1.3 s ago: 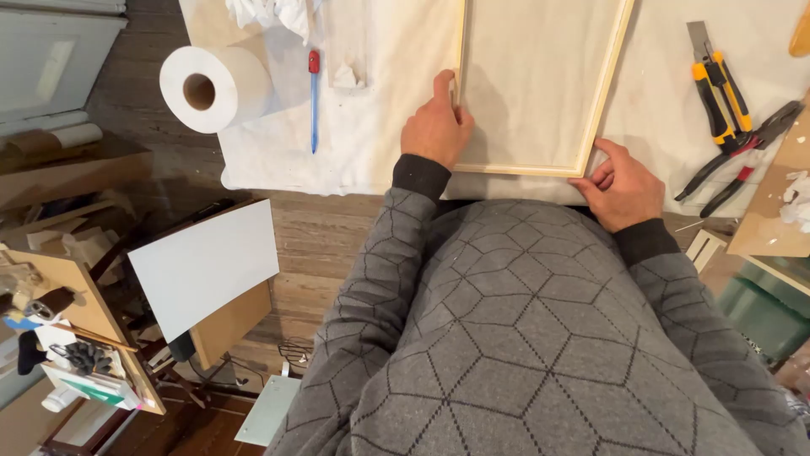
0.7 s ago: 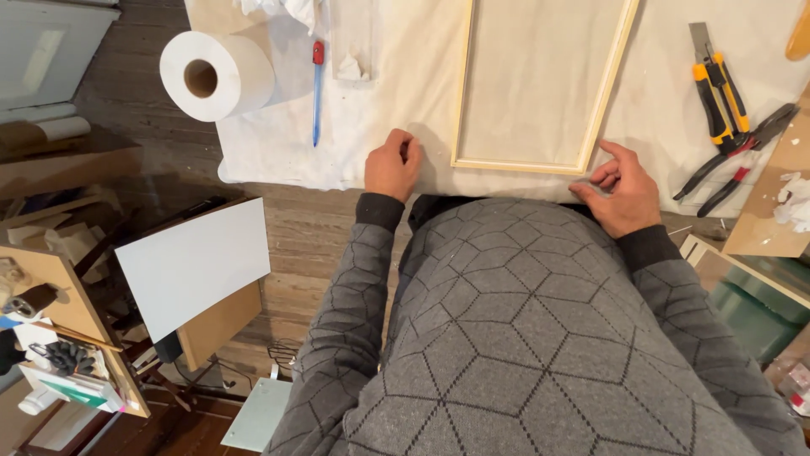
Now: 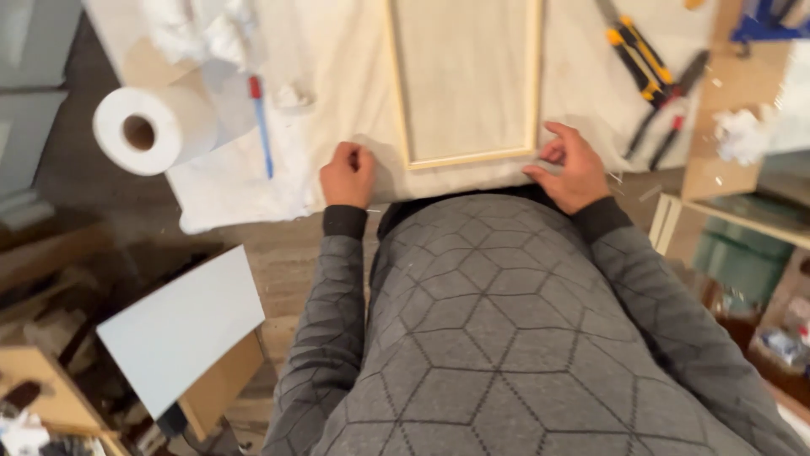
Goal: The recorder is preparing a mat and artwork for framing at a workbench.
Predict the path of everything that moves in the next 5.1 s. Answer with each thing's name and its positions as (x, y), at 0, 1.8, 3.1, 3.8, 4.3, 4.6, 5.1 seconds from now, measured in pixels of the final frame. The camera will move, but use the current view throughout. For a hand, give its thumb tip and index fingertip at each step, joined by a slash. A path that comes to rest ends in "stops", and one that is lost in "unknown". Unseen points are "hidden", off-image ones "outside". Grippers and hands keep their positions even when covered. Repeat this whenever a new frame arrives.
yellow and black utility knife: (637, 53) hidden (710, 170) stops
left hand: (365, 149)/(361, 151) (564, 209)/(560, 209) (631, 189)/(656, 160) (626, 188)/(653, 159) (631, 186)/(654, 160) (626, 188)/(653, 160) (624, 188)/(652, 159)
right hand: (526, 170)/(549, 126) (727, 84)/(733, 83) (688, 166)/(692, 173) (683, 168)/(687, 174) (682, 167)/(689, 171) (679, 168)/(688, 173) (686, 167)/(693, 172)

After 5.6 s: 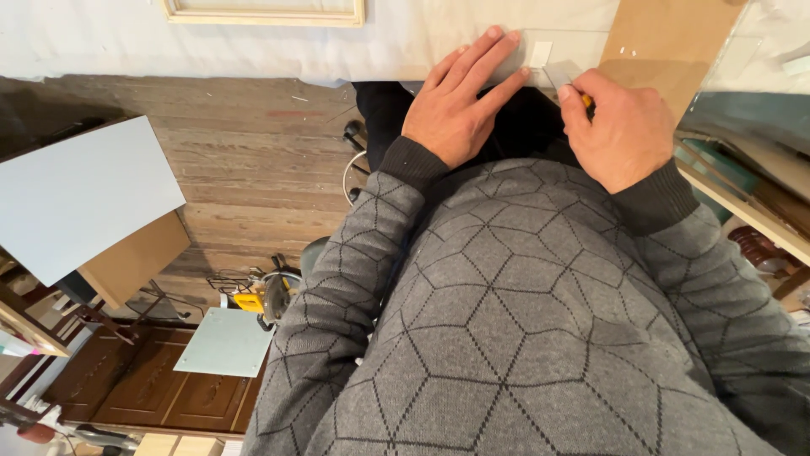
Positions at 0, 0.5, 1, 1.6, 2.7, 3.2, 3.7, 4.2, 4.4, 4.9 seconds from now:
yellow and black utility knife: (586, 101) (587, 99) (591, 96) (592, 83) (589, 79) (587, 80) (568, 123) (603, 75) (596, 75) (590, 79)
left hand: (488, 106)/(524, 65) (490, 104)/(526, 62) (489, 103)/(527, 63) (491, 104)/(528, 62) (488, 102)/(527, 62) (495, 98)/(539, 56) (506, 131)/(515, 106) (483, 140)/(469, 134) (506, 109)/(519, 77) (517, 93)/(546, 55)
right hand: (566, 90)/(576, 100) (564, 84)/(577, 94) (566, 81)/(574, 108) (568, 67)/(583, 83) (564, 63)/(582, 79) (567, 68)/(580, 80) (537, 104)/(554, 111) (580, 65)/(591, 77) (572, 65)/(584, 76) (569, 65)/(582, 76)

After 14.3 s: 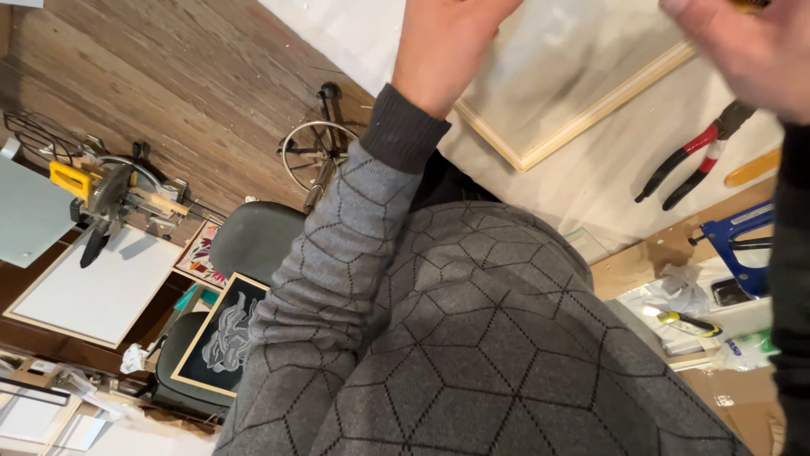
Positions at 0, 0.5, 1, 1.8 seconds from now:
yellow and black utility knife: hidden (671, 52) (650, 76) (652, 79)
left hand: outside/(501, 6) (538, 47)/(551, 44) (536, 60)/(547, 61) (532, 41)/(550, 47)

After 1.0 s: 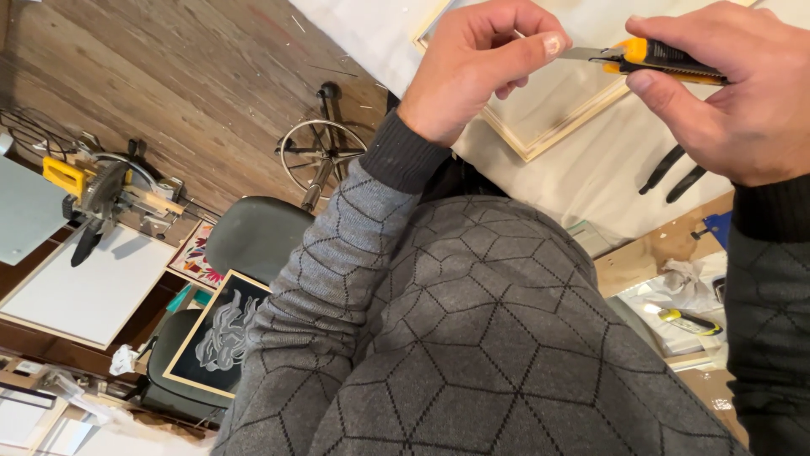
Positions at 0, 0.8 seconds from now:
left hand: (552, 42)/(562, 45) (548, 22)/(565, 29)

